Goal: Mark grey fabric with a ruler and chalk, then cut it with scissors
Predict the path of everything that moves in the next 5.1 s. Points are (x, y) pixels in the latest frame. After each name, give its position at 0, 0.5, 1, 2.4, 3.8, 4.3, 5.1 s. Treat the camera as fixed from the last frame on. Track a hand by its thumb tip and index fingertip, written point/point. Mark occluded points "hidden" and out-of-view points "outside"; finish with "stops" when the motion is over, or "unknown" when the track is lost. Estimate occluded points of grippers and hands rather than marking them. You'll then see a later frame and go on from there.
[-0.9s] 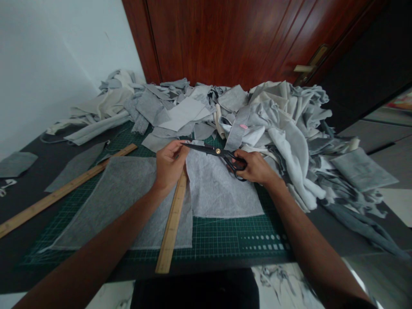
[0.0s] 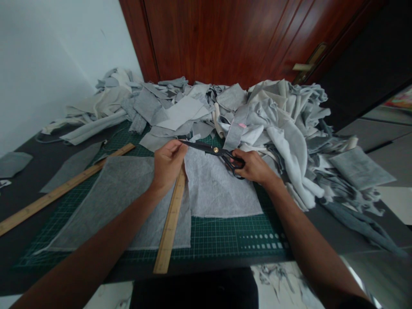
left hand: (189, 145)/(188, 149) (189, 144)/(189, 150) (188, 144)/(188, 149) (185, 140)/(184, 143) (181, 139)/(179, 142) stops
right hand: (235, 168)/(236, 164) (235, 168)/(235, 164) (235, 167)/(235, 165) (230, 170)/(236, 161) (229, 167)/(234, 164) (232, 167)/(233, 164) (226, 171)/(236, 165)

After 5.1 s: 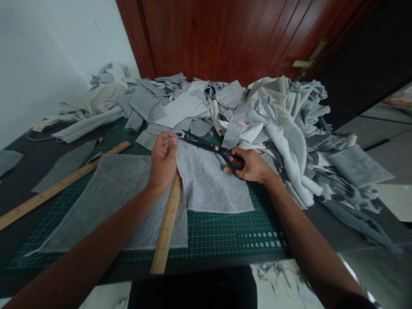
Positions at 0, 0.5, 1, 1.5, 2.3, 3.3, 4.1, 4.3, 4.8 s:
left hand: (179, 137)/(175, 139) (186, 140)/(182, 144) (189, 142)/(185, 148) (188, 141)/(184, 146) (186, 140)/(181, 142) (187, 141)/(185, 142) (185, 139)/(185, 141) (186, 139)/(185, 139) (189, 143)/(186, 140)

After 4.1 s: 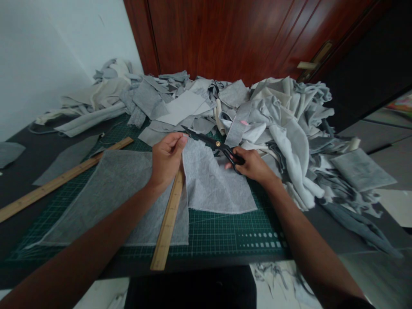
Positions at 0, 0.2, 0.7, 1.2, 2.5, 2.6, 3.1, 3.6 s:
left hand: (188, 137)/(188, 139) (189, 137)/(188, 137) (192, 140)/(189, 138) (190, 140)/(190, 139) (181, 135)/(180, 138) stops
right hand: (232, 166)/(234, 162) (224, 170)/(234, 161) (222, 173)/(233, 162) (224, 170)/(233, 163) (228, 171)/(235, 160) stops

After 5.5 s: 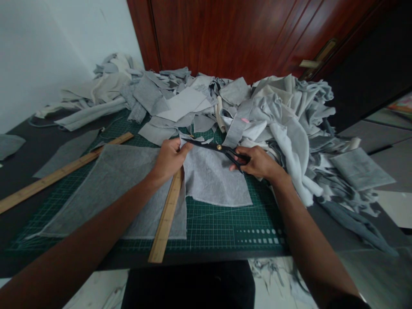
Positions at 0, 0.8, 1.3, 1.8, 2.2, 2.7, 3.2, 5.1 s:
black tailor scissors: (220, 148) (218, 148) (225, 136) (241, 121) (239, 132) (236, 135) (234, 146) (234, 146)
small grey fabric piece: hidden hidden (216, 177) (219, 177) (222, 179) (228, 198) (221, 205) (211, 238)
short wooden ruler: (170, 203) (170, 203) (170, 203) (170, 203) (170, 203) (170, 203) (169, 199) (141, 184)
large grey fabric piece: (124, 190) (124, 190) (124, 190) (124, 190) (124, 190) (124, 190) (118, 197) (88, 203)
right hand: (229, 168)/(240, 163) (229, 167)/(239, 164) (235, 156)/(241, 155) (243, 144)/(248, 138) (248, 152)/(252, 144) (248, 153)/(249, 150) (232, 182)/(234, 164) (264, 205)/(269, 179)

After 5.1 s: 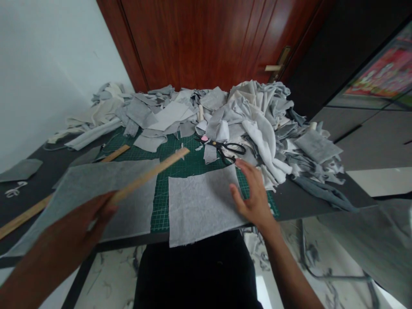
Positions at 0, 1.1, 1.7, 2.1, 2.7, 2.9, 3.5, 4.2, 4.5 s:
short wooden ruler: (138, 182) (197, 193) (195, 196) (195, 199) (198, 199) stops
left hand: (122, 210)/(130, 199) (187, 213)/(199, 203) (182, 213)/(196, 204) (183, 215)/(196, 204) (184, 212)/(196, 200) (186, 214)/(198, 200) stops
right hand: (235, 183)/(234, 162) (235, 190)/(228, 185) (240, 196)/(229, 192) (241, 199)/(231, 195) (243, 197)/(232, 191) (245, 197)/(235, 190) (250, 196)/(244, 187) (237, 190)/(231, 187) (205, 143)/(205, 143)

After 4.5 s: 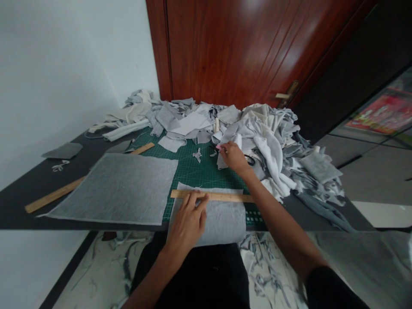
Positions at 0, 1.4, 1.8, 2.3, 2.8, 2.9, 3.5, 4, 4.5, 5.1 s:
pink tailor's chalk: (218, 147) (204, 155) (181, 182) (180, 186) (179, 188) (179, 188) (182, 188) (195, 189) (207, 190) (233, 192)
left hand: (202, 207)/(211, 196) (203, 211)/(210, 197) (206, 213)/(210, 199) stops
right hand: (221, 150)/(220, 150) (203, 156)/(204, 157) (179, 184)/(180, 184) (179, 188)/(182, 190) (179, 188)/(181, 190) (179, 188)/(181, 191) (182, 190)/(183, 191) (195, 191)/(197, 194) (208, 192)/(209, 195) (231, 194)/(235, 197)

